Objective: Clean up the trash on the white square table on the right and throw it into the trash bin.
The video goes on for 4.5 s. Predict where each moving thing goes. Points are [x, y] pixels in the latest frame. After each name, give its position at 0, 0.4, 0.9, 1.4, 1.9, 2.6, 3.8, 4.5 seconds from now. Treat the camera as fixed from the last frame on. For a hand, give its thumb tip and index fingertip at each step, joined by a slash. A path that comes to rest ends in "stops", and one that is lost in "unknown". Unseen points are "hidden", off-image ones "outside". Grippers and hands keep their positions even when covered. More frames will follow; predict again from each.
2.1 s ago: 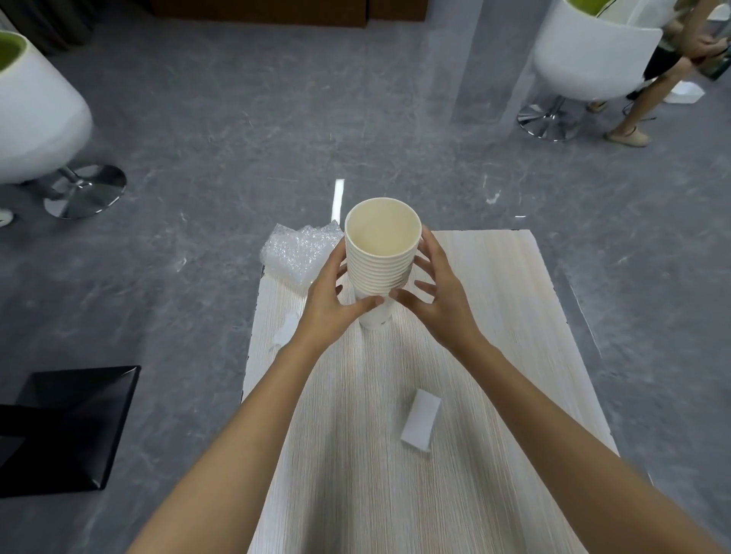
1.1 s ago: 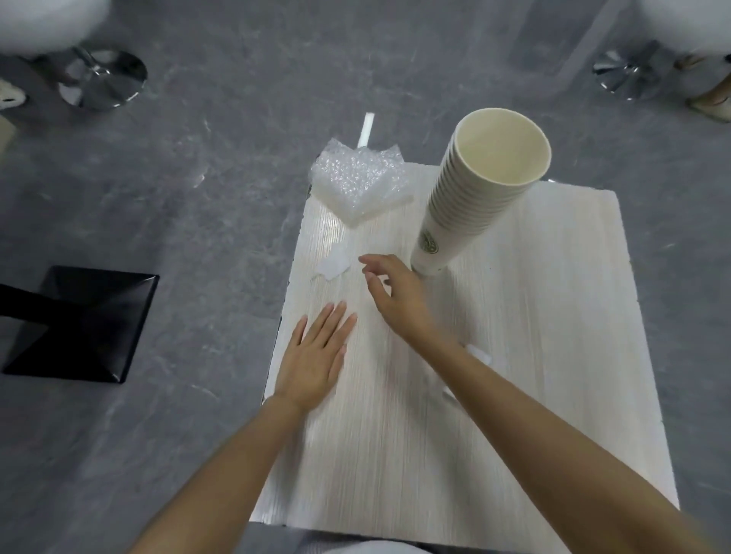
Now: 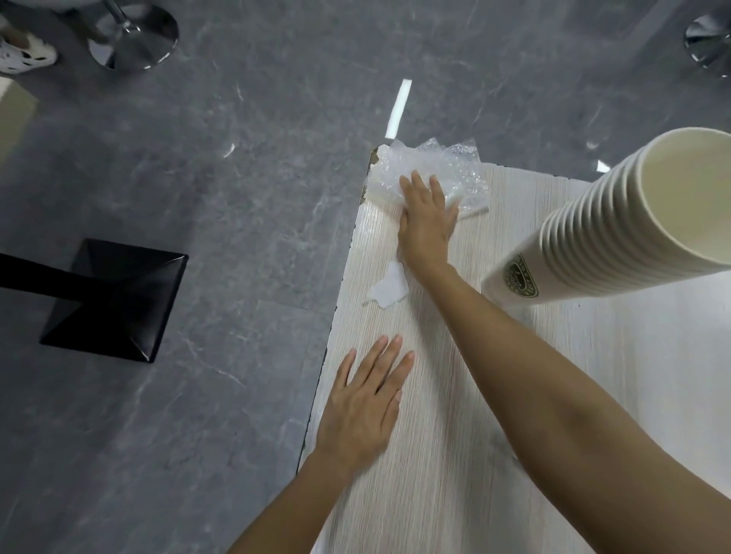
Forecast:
clear bubble wrap: [432, 175] [419, 180] [403, 207] [403, 237] [420, 301] [670, 435] [616, 467] outside
torn white paper scrap: [388, 287] [388, 287] [390, 314] [393, 344] [395, 376] [521, 463] hidden hidden
rectangular white paper piece: [555, 453] [555, 453] [555, 453] [555, 453] [555, 453] [555, 453] [494, 470] outside
left hand: [393, 389]/[404, 349] [394, 388]/[407, 350] [392, 292]/[404, 263] [370, 325]/[404, 302] [392, 373]/[398, 368] [535, 461]/[526, 452] [506, 487]/[484, 457] outside
right hand: [412, 208]/[406, 175] [425, 211]/[413, 181] [432, 244]/[420, 210] [429, 272]/[418, 237] [456, 338]/[443, 296] [700, 479]/[699, 437] [654, 479]/[632, 443] outside

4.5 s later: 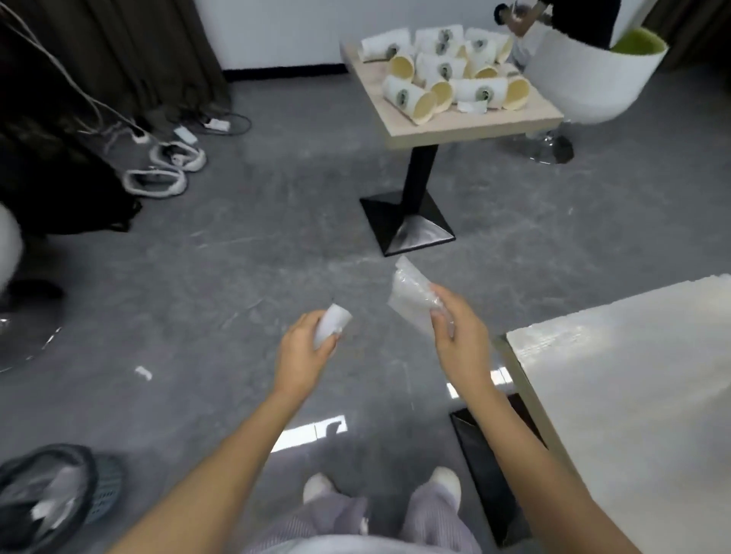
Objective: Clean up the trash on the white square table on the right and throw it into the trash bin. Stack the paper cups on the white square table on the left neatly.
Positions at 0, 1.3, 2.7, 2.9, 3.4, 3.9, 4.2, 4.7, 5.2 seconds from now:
clear bubble wrap: [413, 295] outside outside hidden hidden hidden hidden hidden hidden
rectangular white paper piece: [332, 323] outside outside outside hidden hidden hidden hidden hidden
left hand: [338, 332]/[329, 323] outside outside outside outside [57, 169]/[68, 172] [142, 122]/[151, 125] [224, 67]/[229, 71] [291, 53]/[294, 55]
right hand: [435, 309]/[429, 286] outside outside outside outside [103, 131]/[95, 133] [197, 100]/[186, 99] [260, 62]/[256, 64] [323, 53]/[318, 51]

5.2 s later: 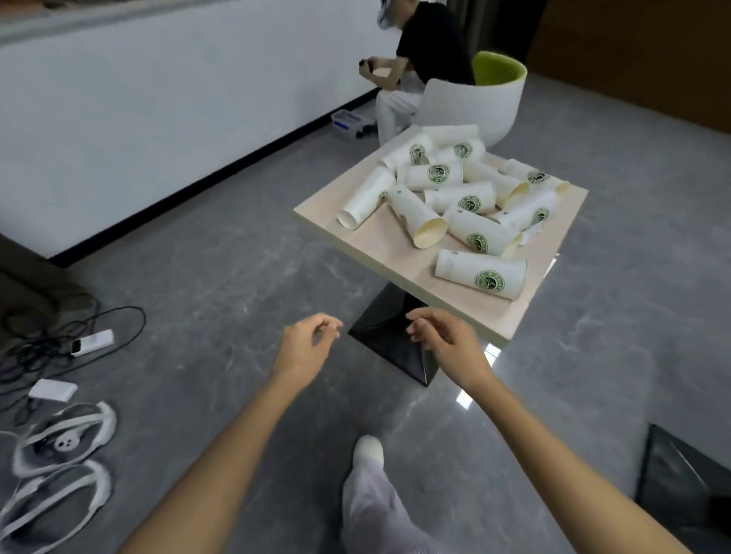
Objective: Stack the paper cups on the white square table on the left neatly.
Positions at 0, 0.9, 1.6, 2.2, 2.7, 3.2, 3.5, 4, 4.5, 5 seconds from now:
white paper cup with green logo: [416, 216] [416, 216] [416, 216] [416, 216] [416, 216] [412, 216] [415, 195] [402, 192] [399, 192] [402, 187]
left hand: [329, 325]/[340, 329] [358, 195]/[360, 182] [380, 198]/[381, 161] [376, 202]/[378, 162] [378, 202]/[380, 161] [368, 202]/[375, 154] [354, 204]/[376, 158] [358, 205]/[391, 170] [373, 203]/[399, 162] [385, 196]/[403, 155]
right hand: [419, 322]/[406, 321] [414, 211]/[404, 206] [406, 188]/[399, 182] [423, 184]/[416, 180] [444, 213]/[453, 206] [422, 215]/[430, 203] [428, 192]/[434, 178] [418, 178]/[417, 165] [399, 172]/[402, 163] [404, 173]/[406, 165]

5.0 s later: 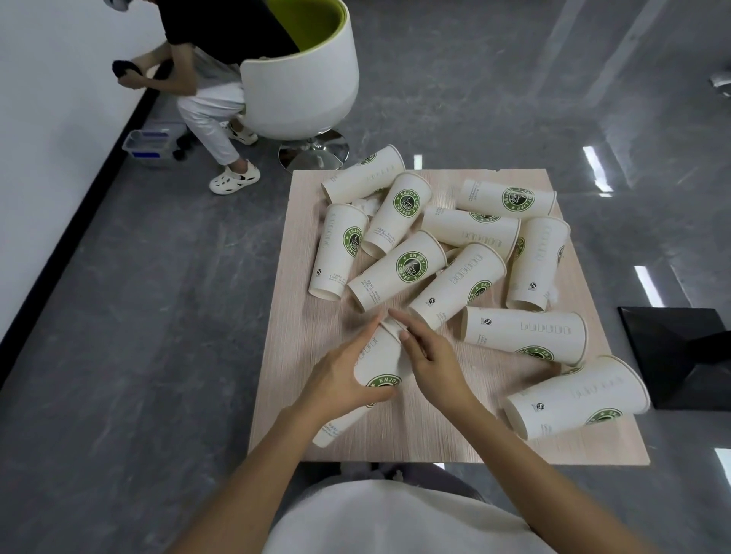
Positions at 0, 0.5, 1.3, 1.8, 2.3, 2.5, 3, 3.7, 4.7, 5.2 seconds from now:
white paper cup with green logo: [362, 379] [361, 359] [357, 356] [354, 370] [347, 363] [354, 359] [355, 360] [367, 353] [359, 345] [342, 354]
white paper cup with green logo: [392, 335] [388, 308] [387, 305] [384, 320] [379, 314] [386, 311] [380, 307] hidden hidden hidden
white paper cup with green logo: [397, 271] [397, 271] [395, 275] [402, 267] [411, 285] [401, 292] [383, 299] [395, 294] hidden hidden
white paper cup with green logo: [458, 286] [458, 286] [458, 286] [458, 286] [458, 286] [458, 286] [458, 286] [458, 286] [454, 285] [449, 274]
left hand: [396, 388]/[380, 307] [388, 363]/[365, 292] [379, 364]/[361, 293] [375, 379]/[358, 305] [370, 372]/[353, 297] [377, 367]/[361, 293] [383, 359]/[361, 286] [396, 356]/[376, 281] [379, 351]/[363, 282] [361, 364]/[350, 292]
right hand: [400, 333]/[388, 313] [411, 289]/[398, 277] [432, 240]/[415, 233] [444, 232]/[424, 224] [449, 247]/[430, 239] [420, 263]/[408, 247] [390, 292]/[376, 281] [401, 294]/[394, 277] [486, 255]/[471, 251] [489, 243]/[476, 235]

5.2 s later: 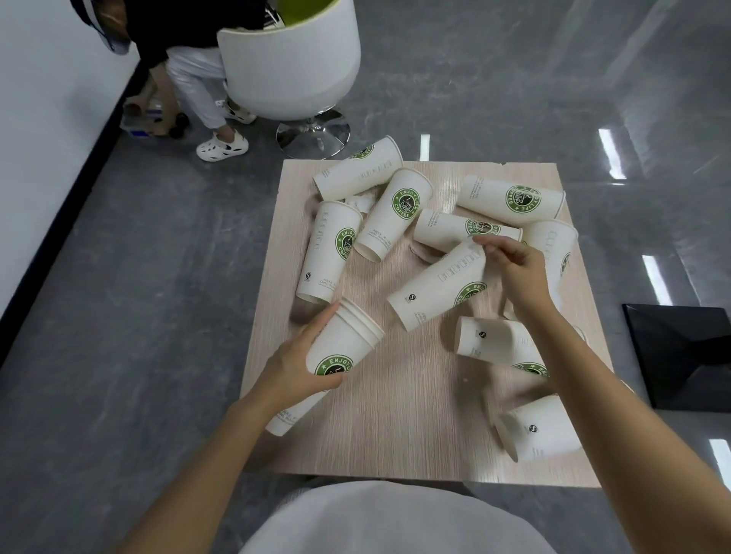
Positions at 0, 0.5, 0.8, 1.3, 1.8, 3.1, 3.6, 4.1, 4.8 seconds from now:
white paper cup with green logo: [326, 368] [335, 377] [339, 381] [349, 385] [363, 385] [380, 373] [357, 377] [361, 386] [369, 391]
white paper cup with green logo: [442, 286] [409, 306] [398, 324] [386, 333] [404, 335] hidden hidden hidden hidden
white paper cup with green logo: [509, 345] [509, 345] [509, 345] [509, 345] [509, 345] [516, 345] [512, 342] [474, 335] [436, 335]
left hand: [345, 377]/[336, 301] [356, 389]/[353, 310] [364, 390]/[357, 310] [379, 388]/[366, 309] [392, 389]/[382, 307] [407, 379]/[410, 303] [381, 384]/[390, 308] [387, 398]/[404, 320] [397, 402]/[411, 323]
right hand: [488, 250]/[475, 241] [451, 269]/[438, 256] [418, 294]/[406, 275] [400, 310]/[387, 293] [413, 324]/[404, 304] [576, 332]/[565, 319] [581, 334]/[566, 319] [536, 320]/[520, 306] [439, 333]/[428, 312]

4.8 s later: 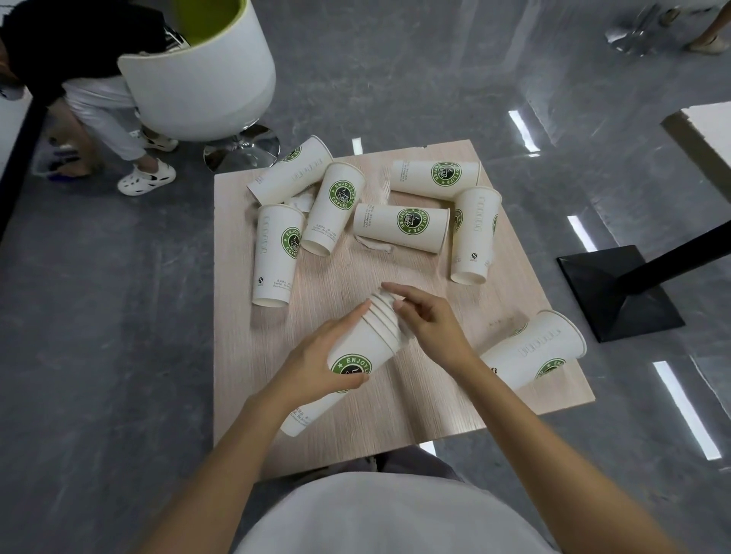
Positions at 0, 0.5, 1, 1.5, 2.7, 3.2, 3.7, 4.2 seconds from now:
white paper cup with green logo: [339, 371] [346, 372] [369, 368] [392, 366] [374, 363] [369, 364] [368, 372] [359, 375]
white paper cup with green logo: [392, 306] [396, 301] [424, 304] hidden hidden hidden hidden hidden
white paper cup with green logo: [531, 353] [531, 353] [531, 353] [531, 353] [523, 331] [477, 309] [447, 313] [424, 306]
left hand: [368, 376]/[365, 299] [377, 372]/[371, 296] [404, 373]/[402, 292] [421, 373]/[427, 296] [401, 373]/[414, 298] [397, 379]/[413, 300] [400, 383]/[409, 302] [397, 376]/[392, 297]
right hand: [393, 303]/[379, 286] [392, 307]/[385, 284] [425, 304]/[417, 288] [529, 299]/[514, 294] [557, 296]/[546, 289] [505, 281]/[494, 270] [447, 303]/[436, 287] [416, 308]/[409, 287]

